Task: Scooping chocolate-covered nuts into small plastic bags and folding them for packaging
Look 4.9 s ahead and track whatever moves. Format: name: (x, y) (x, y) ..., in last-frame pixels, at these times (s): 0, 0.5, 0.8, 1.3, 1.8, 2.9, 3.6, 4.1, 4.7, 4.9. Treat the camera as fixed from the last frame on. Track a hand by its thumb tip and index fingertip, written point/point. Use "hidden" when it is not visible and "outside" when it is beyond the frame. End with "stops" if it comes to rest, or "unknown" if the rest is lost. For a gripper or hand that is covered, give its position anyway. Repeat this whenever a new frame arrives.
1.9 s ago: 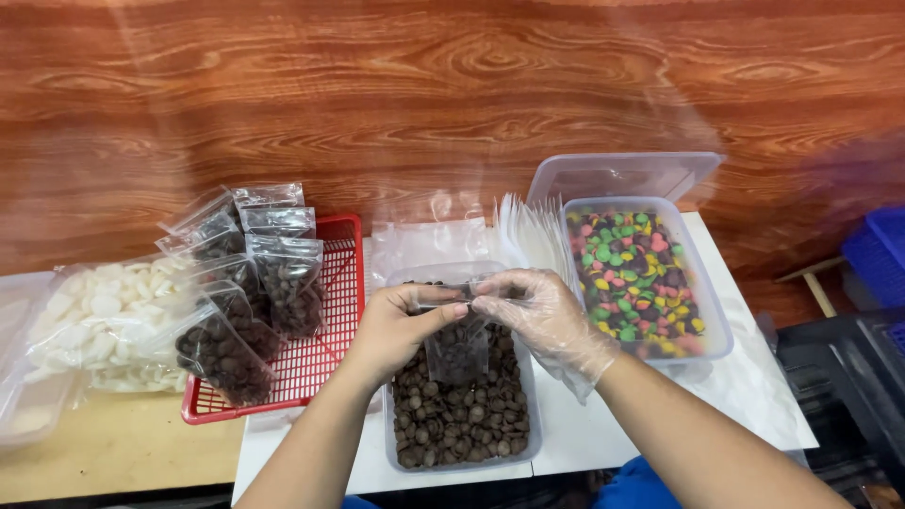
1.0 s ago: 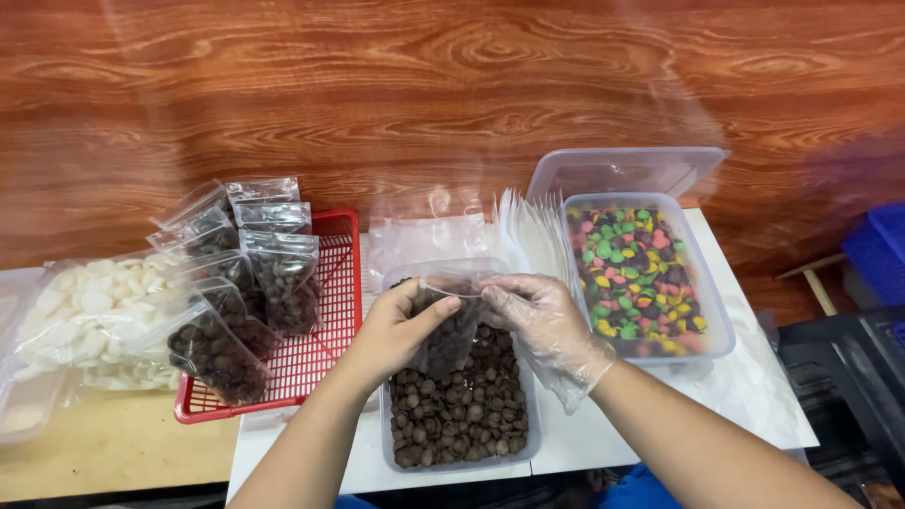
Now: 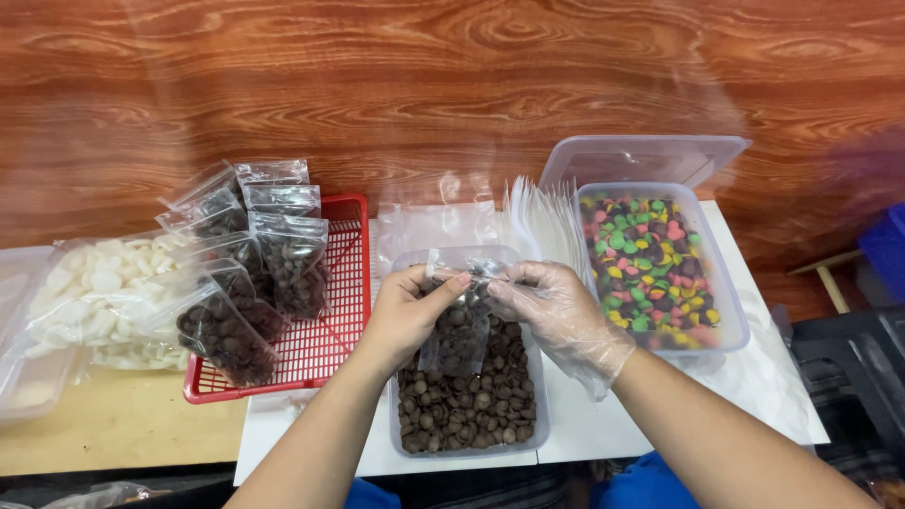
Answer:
small clear zip bag filled with chocolates: (457, 320) (457, 314) (457, 313) (466, 312) (468, 313) (464, 314) (470, 311) stops
left hand: (475, 276)/(473, 276) (479, 291)/(476, 283) (479, 295)/(476, 285) (483, 303)/(481, 290) (484, 295)/(483, 285) (473, 301)/(467, 289) (469, 293)/(474, 290) (471, 295)/(478, 294) (467, 293)/(473, 292) (464, 292)/(469, 290)
right hand: (486, 284)/(491, 287) (490, 286)/(489, 277) (492, 287)/(488, 280) (492, 287)/(485, 282) (492, 289)/(486, 282) (484, 305)/(484, 285) (482, 296)/(477, 292) (482, 297)/(477, 295) (487, 295)/(483, 296) (479, 293)/(478, 293)

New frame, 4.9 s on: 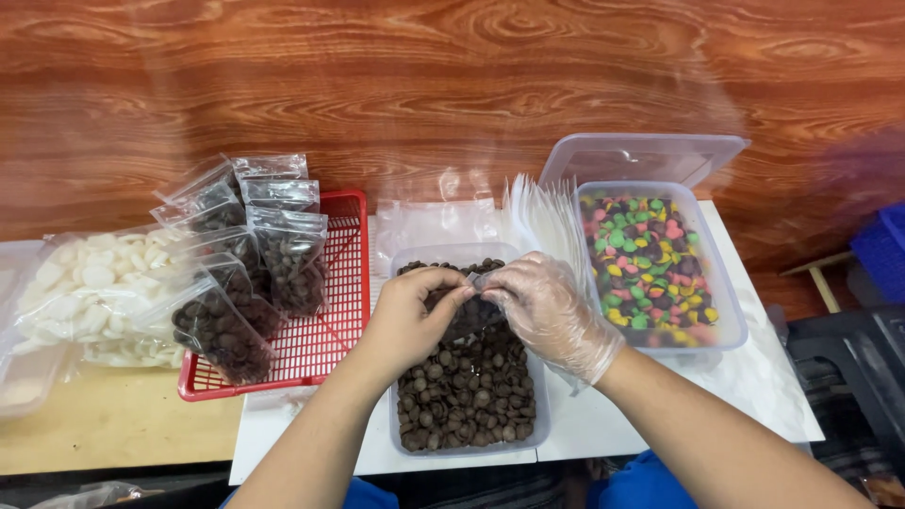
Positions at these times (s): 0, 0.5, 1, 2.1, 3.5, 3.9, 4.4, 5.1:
small clear zip bag filled with chocolates: (474, 308) (474, 307) (473, 307) (466, 305) (467, 287) stops
left hand: (466, 289)/(471, 287) (468, 289)/(471, 286) (476, 297)/(478, 291) (470, 302)/(473, 293) (485, 311)/(438, 237) (488, 311)/(440, 237) (491, 313)/(446, 242) (495, 312)/(453, 244)
right hand: (482, 290)/(480, 290) (493, 289)/(487, 289) (494, 294)/(492, 295) (500, 296)/(497, 295) (486, 286)/(484, 265) (487, 286)/(480, 262) (500, 285)/(487, 271) (492, 296)/(481, 286)

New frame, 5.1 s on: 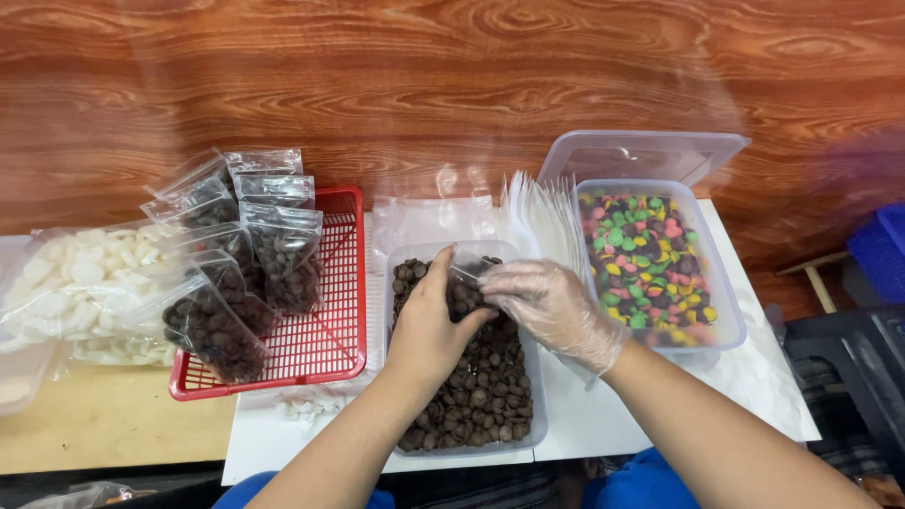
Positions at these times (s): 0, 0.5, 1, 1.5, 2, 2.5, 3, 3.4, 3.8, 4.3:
small clear zip bag filled with chocolates: (468, 286) (472, 285) (476, 287) (476, 287) (475, 287) (477, 290) (480, 293) (466, 307) stops
left hand: (492, 310)/(450, 241) (494, 313)/(452, 243) (495, 318)/(457, 249) (494, 316)/(457, 245) (494, 316)/(455, 245) (497, 320)/(463, 248) (495, 325)/(475, 255) (484, 298)/(482, 286) (468, 284)/(478, 287) (458, 277)/(471, 275)
right hand: (489, 294)/(478, 284) (487, 281)/(486, 262) (499, 278)/(490, 272) (497, 279)/(489, 272) (492, 279)/(483, 271) (486, 301)/(491, 282) (499, 306)/(494, 299) (488, 297)/(484, 293) (497, 308)/(500, 296) (497, 304)/(491, 300)

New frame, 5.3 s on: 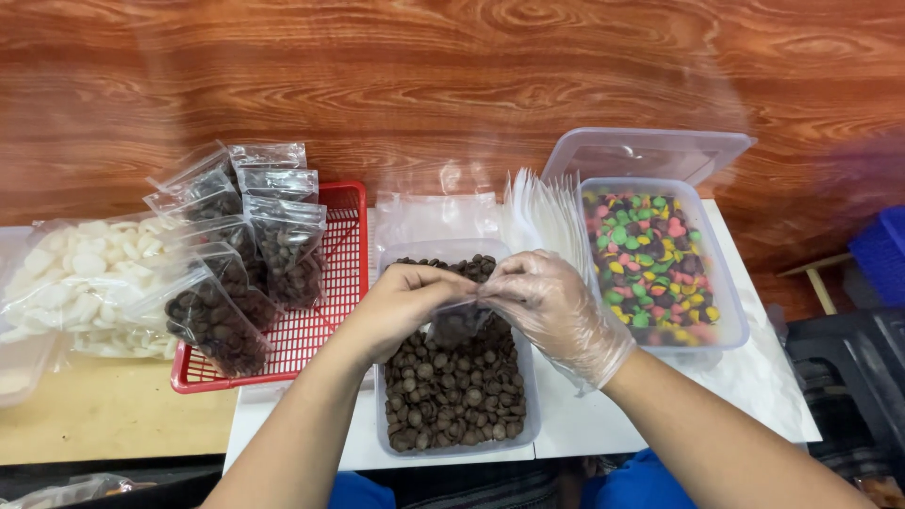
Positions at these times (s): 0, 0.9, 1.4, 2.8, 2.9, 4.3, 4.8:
small clear zip bag filled with chocolates: (458, 318) (446, 339) (457, 340) (463, 298) stops
left hand: (469, 279)/(479, 282) (458, 334)/(456, 334) (457, 323)/(468, 323) (464, 274)/(473, 270) (459, 269)/(467, 266) (462, 288)/(462, 279) (442, 258)/(455, 270)
right hand: (479, 295)/(476, 291) (459, 337)/(460, 326) (464, 324)/(462, 319) (494, 298)/(494, 289) (497, 286)/(493, 272) (494, 282)/(503, 246) (495, 263)/(495, 252)

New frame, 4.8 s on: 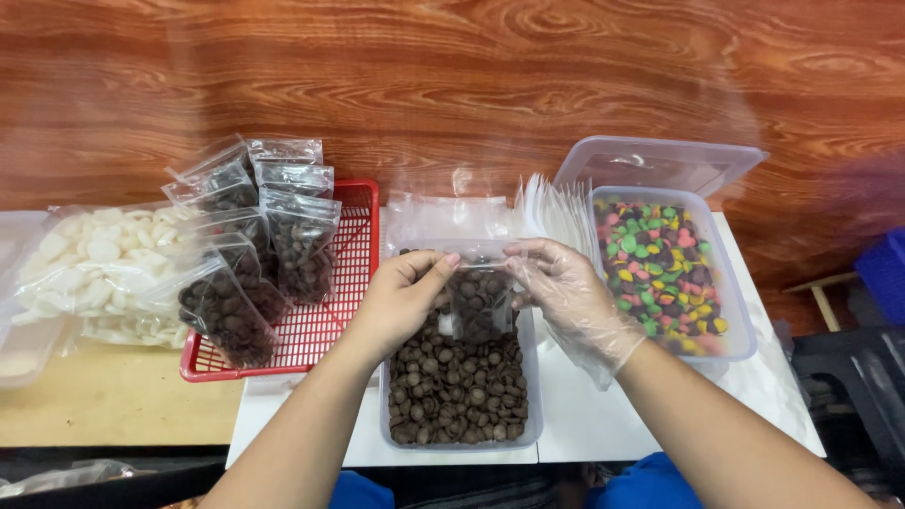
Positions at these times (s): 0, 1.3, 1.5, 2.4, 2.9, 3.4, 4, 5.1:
small clear zip bag filled with chocolates: (478, 297) (278, 271) (279, 279) (292, 272) (277, 273) (279, 265) (291, 272) (291, 272)
left hand: (454, 254)/(466, 267) (242, 303)/(244, 308) (265, 319)/(269, 326) (290, 323)/(280, 326) (298, 328)/(273, 326) (332, 317)/(320, 322) (469, 298)/(473, 273) (487, 241)/(458, 233)
right hand: (506, 261)/(506, 251) (299, 228)/(300, 232) (303, 234)/(304, 238) (322, 229)/(319, 236) (307, 233)/(315, 227) (342, 236)/(360, 216) (546, 269)/(541, 246) (584, 216)/(570, 225)

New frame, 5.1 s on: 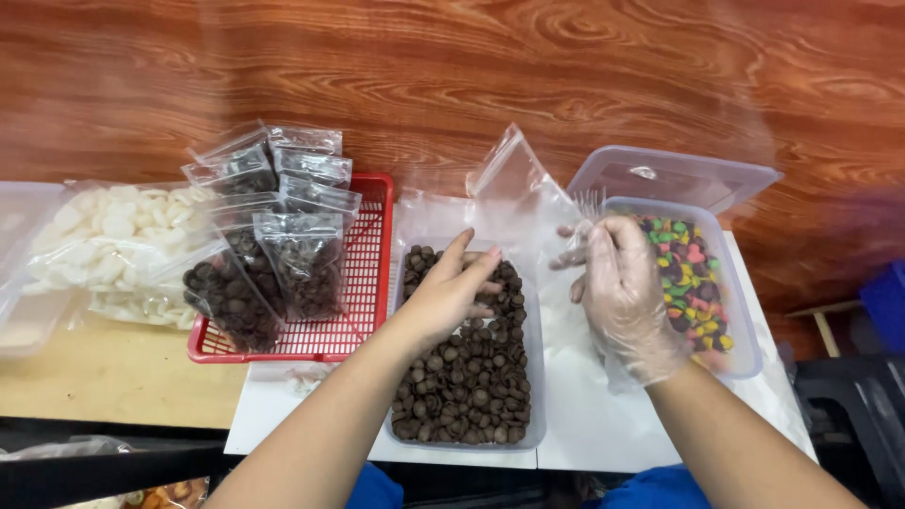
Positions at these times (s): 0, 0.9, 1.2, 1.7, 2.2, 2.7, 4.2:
small empty clear zip bag: (526, 191) (462, 286) (478, 287) (483, 293) (499, 323) (486, 310) (482, 316)
left hand: (499, 247)/(468, 238) (496, 311)/(470, 196) (518, 344)/(495, 230) (499, 322)/(495, 257) (519, 335)/(519, 306) (484, 337)/(504, 282) (474, 360)/(478, 288)
right hand: (597, 228)/(582, 236) (498, 285)/(497, 269) (523, 276)/(510, 259) (497, 336)/(482, 313) (471, 398)/(462, 336) (482, 387)/(459, 312) (480, 406)/(460, 299)

